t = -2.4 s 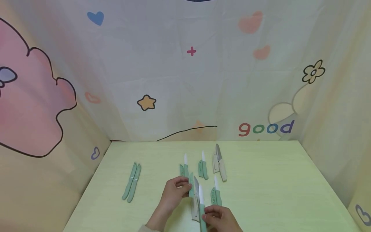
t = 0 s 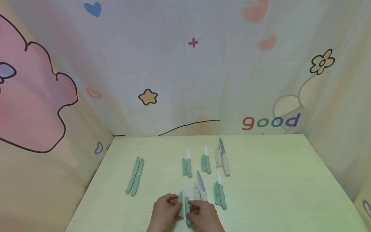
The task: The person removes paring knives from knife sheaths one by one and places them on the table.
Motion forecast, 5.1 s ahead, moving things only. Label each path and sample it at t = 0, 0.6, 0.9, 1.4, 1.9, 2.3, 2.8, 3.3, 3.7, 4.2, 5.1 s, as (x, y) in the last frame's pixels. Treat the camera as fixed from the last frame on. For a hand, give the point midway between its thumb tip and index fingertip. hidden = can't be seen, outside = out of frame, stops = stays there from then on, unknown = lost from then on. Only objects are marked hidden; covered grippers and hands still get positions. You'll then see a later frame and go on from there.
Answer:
green knife sheath: (180, 204) (180, 204) (178, 204) (178, 203) (177, 202) (179, 215) stops
green paring knife with white blade: (137, 179) (137, 179) (137, 179) (137, 179) (137, 179) (137, 179) (137, 179) (137, 179) (137, 179) (140, 178) (146, 177)
left hand: (182, 195) (182, 196) (182, 196) (182, 195) (181, 195) (178, 193) (162, 186) (146, 182) (145, 181) (141, 180) (146, 176)
right hand: (188, 204) (187, 205) (188, 206) (188, 204) (187, 201) (181, 197) (170, 187) (155, 182) (148, 181) (143, 182) (151, 178)

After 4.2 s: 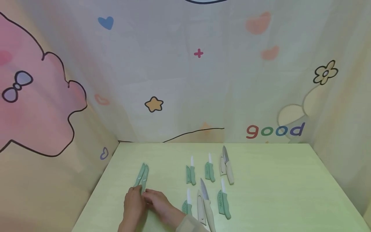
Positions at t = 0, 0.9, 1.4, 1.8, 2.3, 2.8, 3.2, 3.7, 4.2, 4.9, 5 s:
green paring knife with white blade: (144, 184) (149, 183) (157, 182) (162, 184) (173, 188) (181, 190) (189, 194) (195, 197) (201, 200) (204, 200) (204, 200)
green knife sheath: (146, 173) (152, 171) (158, 168) (161, 167) (171, 169) (180, 171) (187, 175) (194, 177) (198, 179) (202, 181) (203, 181)
left hand: (145, 186) (150, 182) (160, 182) (168, 182) (177, 186) (185, 189) (189, 184) (194, 175) (199, 175) (202, 176) (203, 176)
right hand: (147, 187) (155, 184) (161, 182) (167, 182) (175, 184) (182, 186) (189, 190) (195, 194) (201, 197) (203, 198) (204, 198)

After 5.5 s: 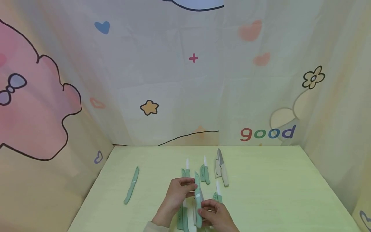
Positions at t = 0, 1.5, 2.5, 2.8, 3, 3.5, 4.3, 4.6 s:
green paring knife with white blade: (198, 202) (196, 207) (200, 208) (203, 205) (205, 202) (210, 198) (225, 200) (233, 201)
green knife sheath: (197, 182) (193, 180) (190, 181) (195, 187) (199, 192) (204, 199) (220, 206) (229, 206)
left hand: (197, 178) (193, 176) (191, 176) (195, 182) (198, 186) (204, 192) (219, 199) (226, 200)
right hand: (199, 201) (196, 210) (201, 210) (203, 204) (205, 201) (210, 197) (224, 199) (231, 201)

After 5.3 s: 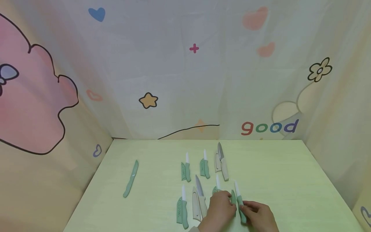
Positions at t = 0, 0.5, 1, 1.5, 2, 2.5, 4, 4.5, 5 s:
left hand: (231, 196) (232, 197) (232, 198) (233, 198) (225, 188) (202, 179) (147, 185) (135, 186) (132, 182)
right hand: (237, 197) (238, 196) (238, 194) (239, 193) (242, 191) (227, 188) (154, 188) (147, 185) (143, 185)

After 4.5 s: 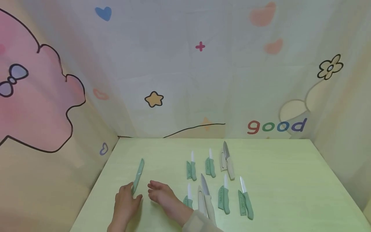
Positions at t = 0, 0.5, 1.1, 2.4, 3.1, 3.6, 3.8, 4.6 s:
green paring knife with white blade: (137, 179) (137, 179) (141, 182) (167, 183) (186, 187) (200, 188) (206, 190) (216, 194)
green knife sheath: (141, 166) (141, 166) (143, 171) (163, 166) (184, 169) (199, 170) (205, 171) (215, 175)
left hand: (141, 184) (138, 180) (142, 181) (173, 184) (191, 189) (204, 190) (208, 191) (216, 194)
right hand: (153, 183) (148, 183) (148, 186) (171, 181) (187, 185) (202, 186) (206, 188) (216, 193)

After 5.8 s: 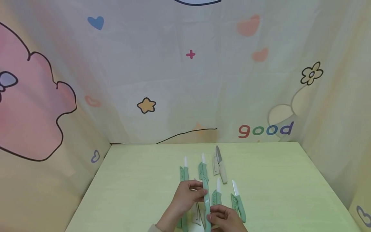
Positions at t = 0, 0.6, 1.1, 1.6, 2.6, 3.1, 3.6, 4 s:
green paring knife with white blade: (208, 208) (206, 208) (206, 210) (205, 212) (205, 218) (208, 212) (210, 203) (209, 201)
green knife sheath: (206, 190) (205, 190) (204, 188) (202, 186) (195, 182) (197, 187) (201, 195) (203, 200)
left hand: (206, 184) (205, 183) (203, 181) (202, 180) (196, 177) (197, 181) (201, 188) (204, 193)
right hand: (207, 206) (206, 207) (205, 210) (205, 212) (205, 219) (208, 211) (210, 201) (210, 198)

